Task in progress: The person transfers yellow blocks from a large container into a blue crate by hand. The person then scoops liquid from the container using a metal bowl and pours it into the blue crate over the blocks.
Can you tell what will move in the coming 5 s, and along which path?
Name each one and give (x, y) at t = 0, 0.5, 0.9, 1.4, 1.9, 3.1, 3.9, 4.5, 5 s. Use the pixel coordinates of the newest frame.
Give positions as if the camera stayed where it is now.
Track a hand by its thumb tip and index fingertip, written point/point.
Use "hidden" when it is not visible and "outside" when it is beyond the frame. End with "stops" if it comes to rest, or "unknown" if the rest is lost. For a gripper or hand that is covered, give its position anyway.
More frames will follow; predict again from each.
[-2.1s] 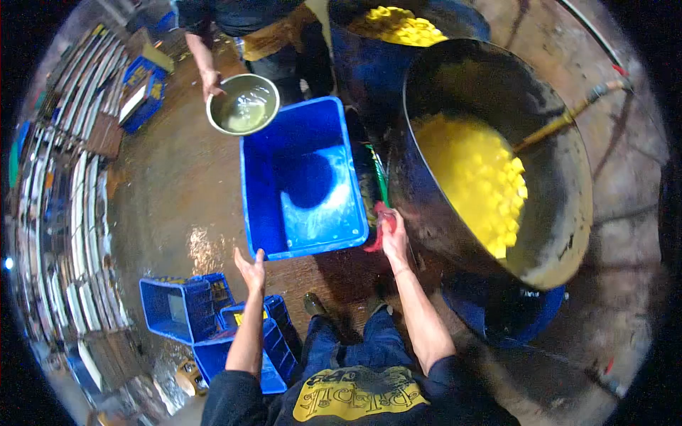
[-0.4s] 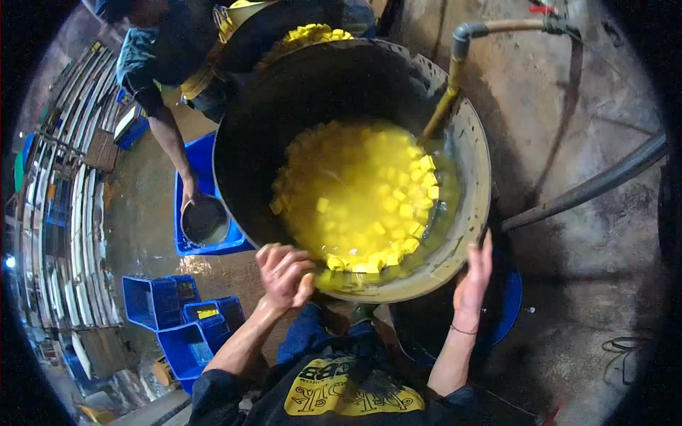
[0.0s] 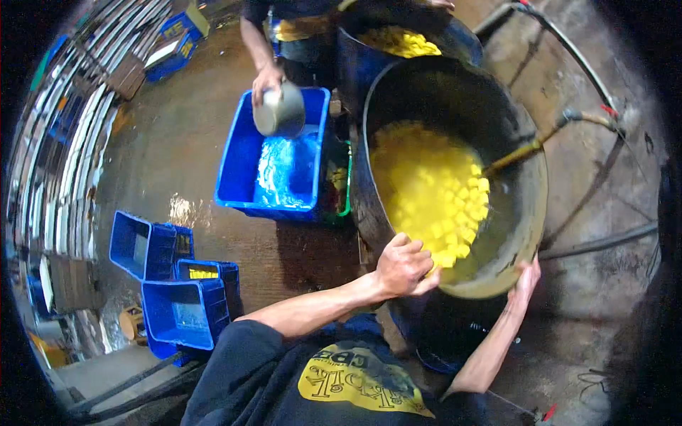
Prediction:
blue plastic crate: (274, 154) (274, 154) (270, 145) (251, 123) (180, 139) (290, 123) stops
left hand: (436, 268)/(416, 274) (441, 262)/(435, 253) (229, 165)/(209, 153) (226, 172)/(230, 180) (204, 186)/(215, 190) (357, 142)/(355, 122) (438, 164)/(449, 160) (398, 195)/(399, 195) (446, 184)/(445, 180)
right hand: (520, 266)/(528, 244) (518, 278)/(508, 256) (309, 201)/(330, 194) (253, 122)/(266, 106) (109, 184)/(114, 165) (450, 289)/(452, 284) (500, 218)/(513, 198) (407, 227)/(407, 223) (456, 179)/(455, 171)

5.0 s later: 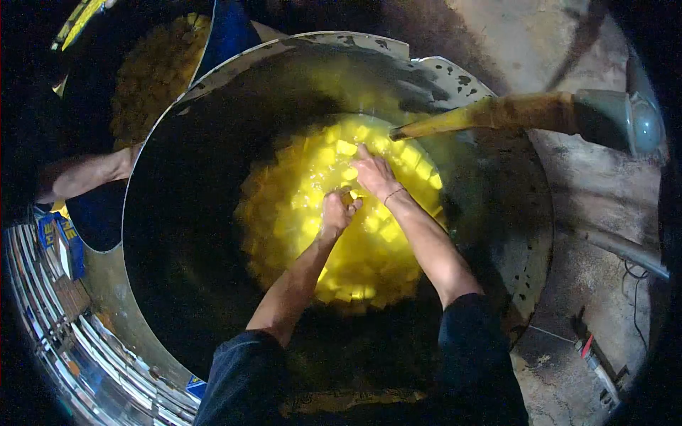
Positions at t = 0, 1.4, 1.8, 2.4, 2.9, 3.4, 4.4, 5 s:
handful of yellow blocks: (353, 196) (83, 283) (197, 332) (255, 306) (286, 289) stops
left hand: (356, 202)/(352, 193) (57, 337)/(40, 302) (172, 354)/(166, 336) (221, 312)/(240, 305) (256, 290)/(258, 295) (340, 274)/(353, 259) (332, 239)/(333, 221) (328, 211)/(339, 204)
right hand: (364, 176)/(355, 163) (302, 252)/(304, 233) outside/(188, 421) (239, 318)/(246, 303) (221, 354)/(221, 344) (374, 277)/(378, 271) (364, 200)/(365, 193) (333, 235)/(337, 213)

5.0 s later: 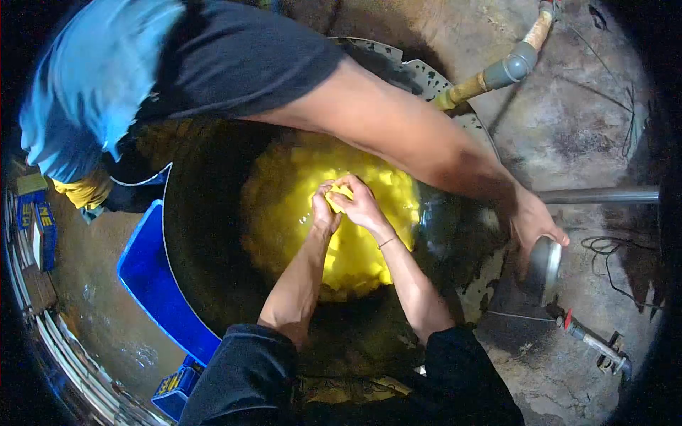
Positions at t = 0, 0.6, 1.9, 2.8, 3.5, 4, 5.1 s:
handful of yellow blocks: (339, 195) (343, 175) (238, 311) hidden hidden hidden (231, 320)
handful of yellow blocks: hidden hidden hidden hidden hidden (322, 198) (196, 134)
left hand: (325, 186)/(334, 181) (328, 164)/(345, 152) (201, 312)/(214, 317) (343, 249)/(337, 244) (333, 215)/(334, 214) (325, 196)/(329, 191) (170, 117)/(183, 82)
right hand: (333, 195)/(336, 181) (329, 245)/(328, 235) (222, 317)/(230, 311) (364, 240)/(362, 227) (346, 171)/(349, 167) (347, 191)/(347, 180) (330, 244)/(333, 235)

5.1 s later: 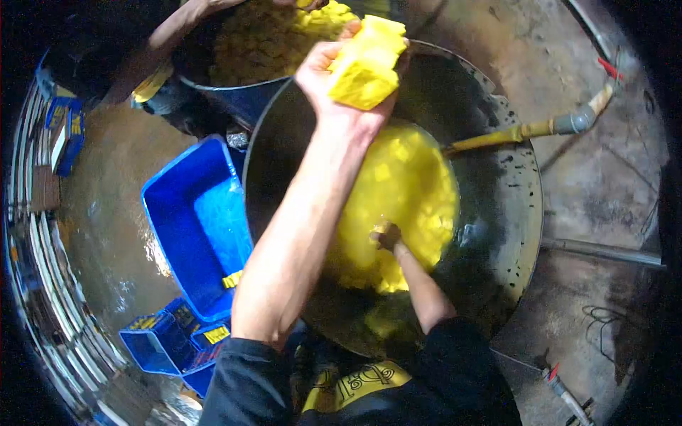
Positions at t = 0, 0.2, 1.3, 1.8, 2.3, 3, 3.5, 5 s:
handful of yellow blocks: (368, 62) (189, 151) (267, 251) stops
handful of yellow blocks: hidden hidden hidden hidden hidden hidden (414, 171) (147, 296)
left hand: (337, 40)/(355, 21) (170, 136)/(184, 101) (246, 243)/(258, 254) (302, 148)/(314, 127) (373, 237)/(369, 236) (374, 191)/(374, 186) (390, 171)/(397, 172) (187, 255)/(202, 243)
right hand: (370, 232)/(374, 226) (343, 244)/(336, 234) (252, 259)/(265, 247) (321, 284)/(322, 266) (392, 238)/(396, 227) (401, 160)/(403, 153) (398, 189)/(399, 182) (191, 301)/(180, 257)

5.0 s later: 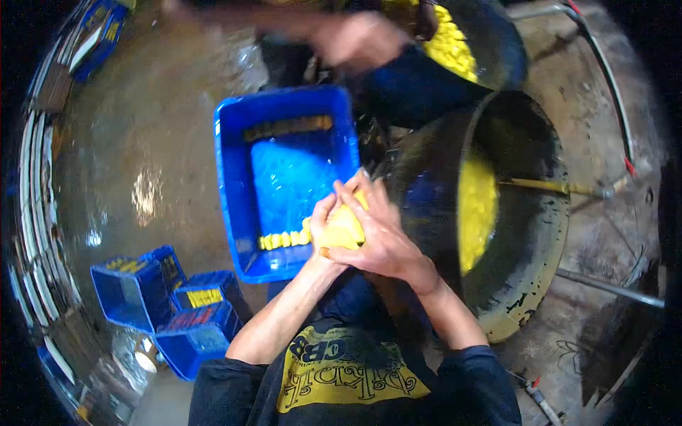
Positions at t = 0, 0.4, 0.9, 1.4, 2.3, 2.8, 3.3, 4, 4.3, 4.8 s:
handful of yellow blocks: (343, 226) (264, 211) (274, 227) stops
handful of yellow blocks: hidden hidden hidden hidden hidden (482, 188) (479, 176) (499, 120) (373, 194) (314, 195)
left hand: (327, 192)/(353, 185) (242, 199)/(255, 204) (281, 195)/(274, 198) (487, 219)/(485, 212) (444, 196)/(447, 192) (464, 178)/(466, 180) (476, 162)/(482, 164) (443, 94)/(461, 84) (355, 181)/(367, 170) (291, 184)/(303, 196)
right hand: (334, 249)/(345, 191) (265, 211)/(274, 208) (309, 210)/(307, 200) (461, 239)/(464, 234) (467, 180)/(468, 180) (478, 195)/(477, 190) (461, 188)/(458, 183) (503, 216)/(496, 187) (366, 221)/(386, 179) (301, 198)/(317, 192)

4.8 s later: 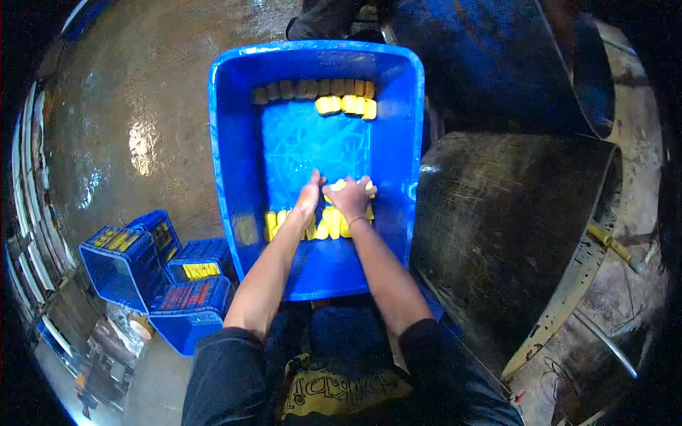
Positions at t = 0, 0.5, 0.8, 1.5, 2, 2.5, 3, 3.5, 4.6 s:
handful of yellow blocks: hidden hidden hidden hidden hidden (518, 210) (566, 194) (642, 208) (289, 202)
left hand: (316, 170)/(328, 183) (430, 144)/(419, 131) (577, 267)/(582, 266) (459, 207)/(456, 201) (494, 190)/(491, 182) (509, 194)/(509, 197) (569, 180)/(574, 182) unknown
right hand: (327, 190)/(347, 182) (487, 339)/(501, 301) (512, 265)/(514, 259) (513, 219)/(513, 210) (516, 180)/(518, 172) (532, 217)/(534, 213) (492, 219)/(490, 213) (555, 286)/(560, 256) (285, 199)/(292, 186)

